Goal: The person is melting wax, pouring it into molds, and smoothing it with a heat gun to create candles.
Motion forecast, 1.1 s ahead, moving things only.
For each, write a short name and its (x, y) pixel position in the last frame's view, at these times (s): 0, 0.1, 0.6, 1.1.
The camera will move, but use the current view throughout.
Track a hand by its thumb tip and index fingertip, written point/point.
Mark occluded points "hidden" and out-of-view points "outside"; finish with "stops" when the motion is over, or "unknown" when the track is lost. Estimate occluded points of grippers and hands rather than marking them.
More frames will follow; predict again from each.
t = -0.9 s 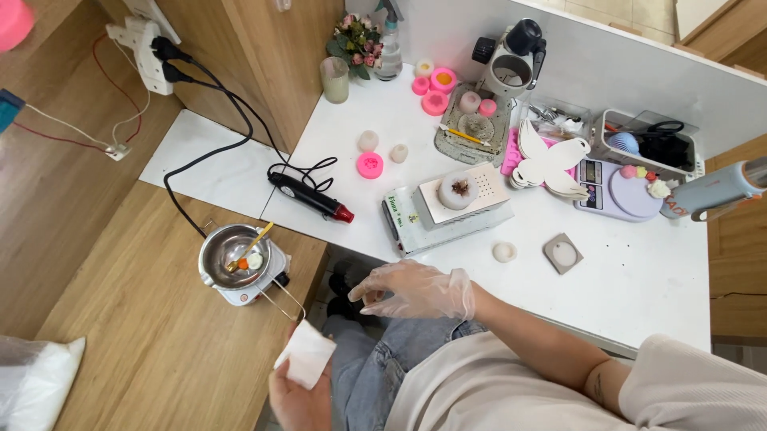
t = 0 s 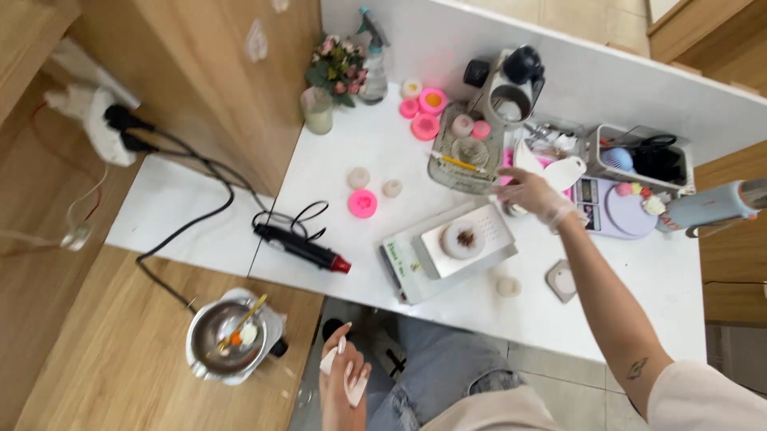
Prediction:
white paper tissue: (344, 375) (349, 354) (379, 295) (410, 219)
translucent round mold with pale pink wax: (463, 125) (463, 125) (462, 127) (469, 163)
left hand: (343, 345)/(348, 328) (347, 325)/(352, 311) (385, 274)/(387, 271) (407, 215)/(411, 203)
right hand: (503, 191)/(498, 172) (477, 174)/(486, 151) (454, 128)/(467, 113) (466, 167)/(480, 136)

